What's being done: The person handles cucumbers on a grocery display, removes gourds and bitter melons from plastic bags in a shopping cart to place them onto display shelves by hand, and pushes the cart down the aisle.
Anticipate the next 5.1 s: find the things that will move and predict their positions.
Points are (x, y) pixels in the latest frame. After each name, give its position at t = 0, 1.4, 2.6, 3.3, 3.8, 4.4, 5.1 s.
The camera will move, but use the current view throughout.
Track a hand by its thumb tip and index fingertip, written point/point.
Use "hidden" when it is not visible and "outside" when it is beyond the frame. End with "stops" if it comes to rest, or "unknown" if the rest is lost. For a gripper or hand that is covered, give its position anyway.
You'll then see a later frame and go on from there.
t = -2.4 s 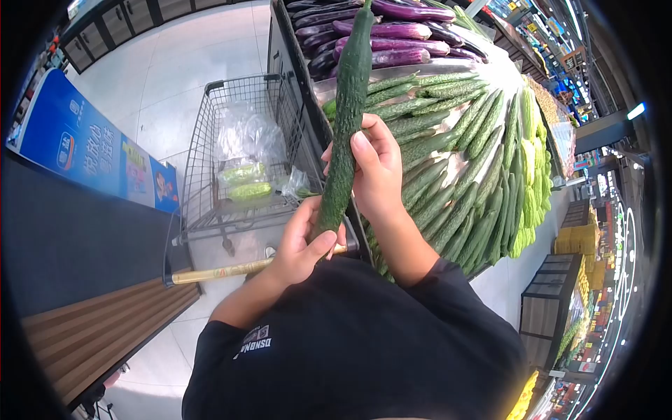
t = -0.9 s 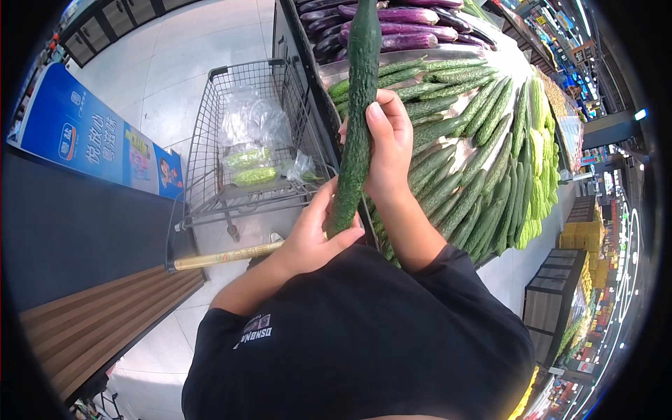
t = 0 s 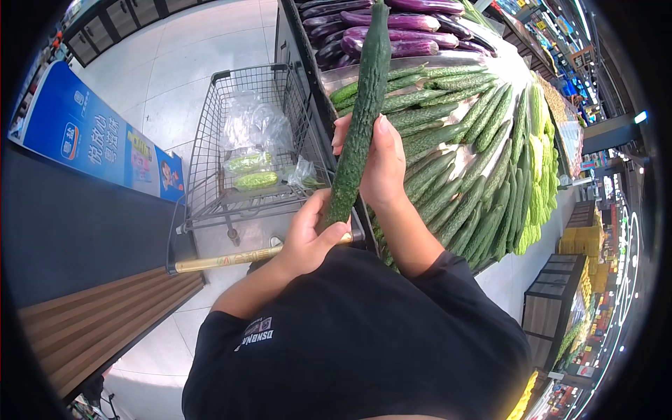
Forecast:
dark bumpy cucumber: (363, 118) (365, 120) (478, 222) (471, 206) (466, 212) stops
wire shopping cart: (257, 163) (257, 163) (257, 163) (260, 166) (261, 162) (254, 157) (233, 129)
left hand: (347, 224)/(346, 197) (336, 223)/(335, 192) (367, 262)/(372, 240) (219, 264)/(212, 255) (206, 234)/(201, 228) (202, 222)/(198, 218) (188, 166)/(186, 164)
right hand: (384, 116)/(339, 121) (375, 127)/(354, 124) (472, 228)/(501, 227) (464, 228)/(484, 219) (437, 242)/(456, 220) (321, 211)/(320, 205) (301, 150)/(302, 150)

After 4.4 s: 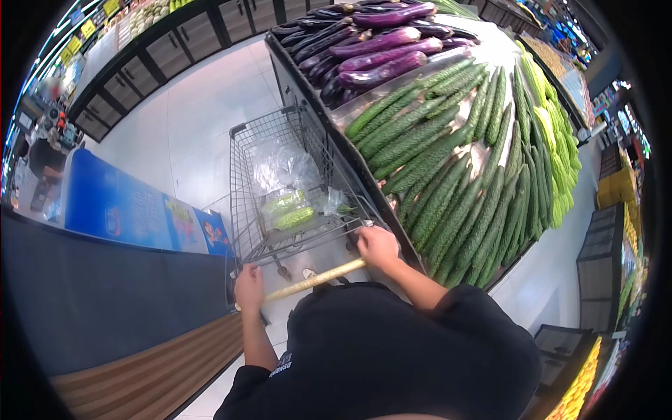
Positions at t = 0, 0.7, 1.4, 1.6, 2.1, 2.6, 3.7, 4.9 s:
slender green cucumber: (379, 108) (379, 108) (379, 108) (379, 108) (379, 108) (391, 100) (326, 103) (335, 101)
wire shopping cart: (291, 202) (271, 183) (262, 161) (262, 154) stops
left hand: (260, 270)/(255, 267) (235, 224)/(233, 223) (220, 192)/(218, 193) (238, 163)/(235, 161) (367, 108)/(363, 98) (377, 117)/(369, 107) (303, 117)/(324, 127) (312, 138)/(306, 122)
right hand: (362, 239)/(359, 234) (331, 191)/(332, 190) (307, 165)/(307, 160) (308, 165)/(305, 159) (340, 162)/(335, 144) (366, 154)/(362, 141) (332, 98)/(325, 98) (325, 110)/(327, 99)

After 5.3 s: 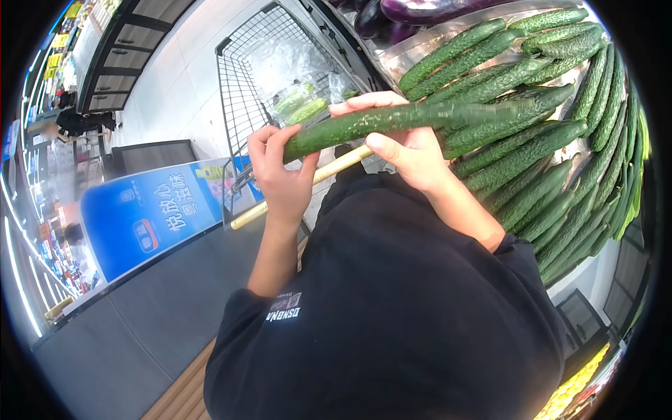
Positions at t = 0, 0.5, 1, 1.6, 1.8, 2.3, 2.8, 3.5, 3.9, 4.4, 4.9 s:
slender green cucumber: (399, 118) (389, 139) (425, 91) (465, 44) (466, 47) (456, 59) (456, 59) (456, 59) (456, 59) (456, 59) hidden
wire shopping cart: (292, 103) (292, 103) (292, 103) (292, 103) (292, 103) (292, 103) (280, 98) (278, 96) (272, 90) (263, 80) (253, 77)
left hand: (313, 146)/(295, 128) (300, 145)/(279, 134) (363, 134)/(355, 114) (436, 71)/(426, 56) (434, 76)/(429, 55) (319, 105)/(312, 91) (236, 199)/(221, 192) (221, 187)/(215, 189) (208, 156)/(199, 152) (277, 81)/(277, 73) (192, 134)/(186, 131)
right hand: (364, 140)/(354, 102) (356, 157)/(342, 123) (401, 114)/(401, 92) (436, 125)/(435, 107) (434, 121)/(432, 102) (380, 136)/(379, 116) (348, 139)/(346, 125) (337, 129)/(339, 115) (318, 118)/(320, 106) (302, 100)/(300, 94) (278, 82)/(278, 77)

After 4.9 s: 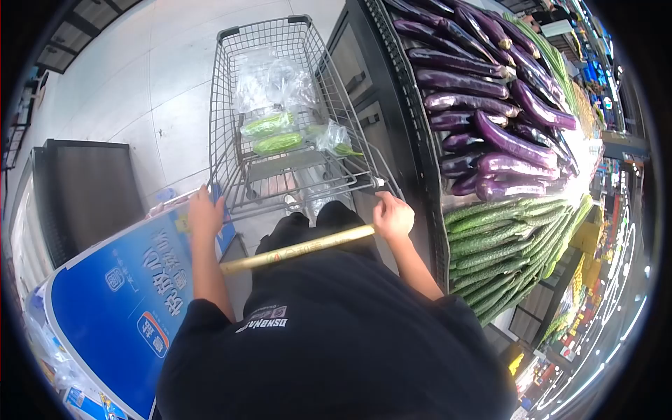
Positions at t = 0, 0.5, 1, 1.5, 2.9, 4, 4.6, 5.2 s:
wire shopping cart: (281, 130) (260, 91) (252, 42) (256, 10) outside outside outside outside
long ridged green gourd: (338, 147) (338, 147) (338, 147) (338, 147) (338, 147) (338, 147) (338, 147) outside
clear plastic bag: (331, 138) (331, 138) (331, 138) (331, 138) (331, 138) (331, 138) (331, 138) outside
left hand: (219, 199)/(204, 187) (183, 157)/(181, 163) (171, 80)/(170, 88) (173, 28)/(172, 35) outside outside outside outside/(438, 1)
right hand: (381, 204)/(380, 196) (351, 141)/(351, 136) (317, 61)/(320, 61) (297, 18)/(301, 23) outside outside outside outside

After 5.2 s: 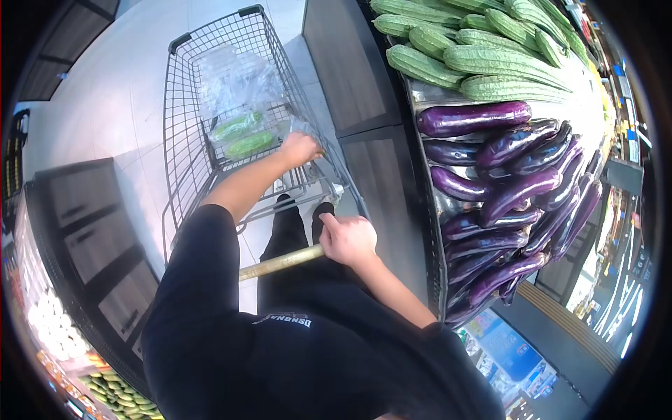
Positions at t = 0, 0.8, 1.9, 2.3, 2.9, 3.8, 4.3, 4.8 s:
wire shopping cart: (242, 131) (243, 118) (238, 107) stops
long ridged green gourd: (306, 148) (281, 122) (183, 112) (199, 96) hidden (520, 55) (547, 54) (547, 53)
clear plastic bag: (298, 132) (279, 110) (148, 126) (183, 100) (345, 127) (456, 203) (462, 211) (463, 205)
left hand: (317, 157)/(318, 151) (285, 111)/(283, 112) unknown
right hand: (327, 228)/(331, 226) (330, 219)/(328, 213) (345, 90)/(309, 95) (410, 116)/(374, 118) (424, 120)/(428, 132) (484, 164)/(504, 128) (476, 214)/(482, 187) (473, 208)/(479, 184)

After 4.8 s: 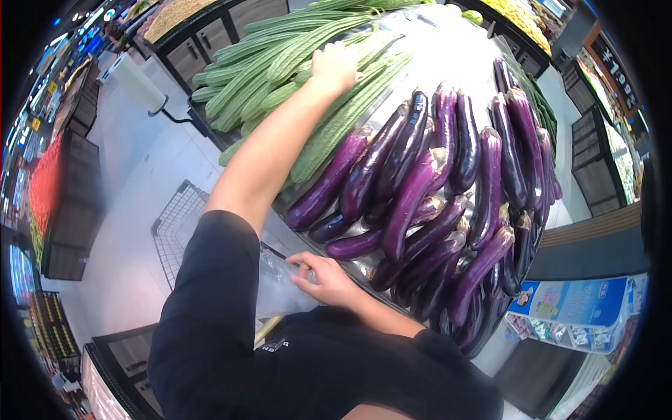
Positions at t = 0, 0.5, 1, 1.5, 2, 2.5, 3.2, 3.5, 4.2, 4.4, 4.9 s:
wire shopping cart: (205, 252) (205, 252) (205, 252) (205, 252) (177, 228) (158, 186) (155, 145) (159, 135) (181, 104) (187, 98) (210, 79)
long ridged green gourd: (352, 58) (301, 131) (301, 131) (301, 131) (301, 131) (301, 131) hidden hidden hidden hidden hidden
clear plastic bag: (278, 283) (224, 248) (190, 259) (271, 144) stops
left hand: (362, 74)/(352, 50) (172, 241)/(167, 232) (218, 282)/(215, 279) (176, 294)/(169, 285) (161, 306)/(162, 302) (127, 244)/(131, 245) (114, 179)/(117, 180) (118, 160)/(120, 162) (134, 122)/(137, 124) (141, 113)/(142, 115) (166, 84)/(167, 86)
right hand: (294, 280)/(292, 259) (237, 262)/(228, 245) (186, 261)/(176, 258) (205, 250)/(197, 242) (202, 237)/(202, 226) (171, 194)/(177, 188) (156, 163)/(163, 158) (155, 151)/(163, 148) (168, 116)/(173, 115) (174, 108)/(180, 107) (202, 88)/(206, 88)

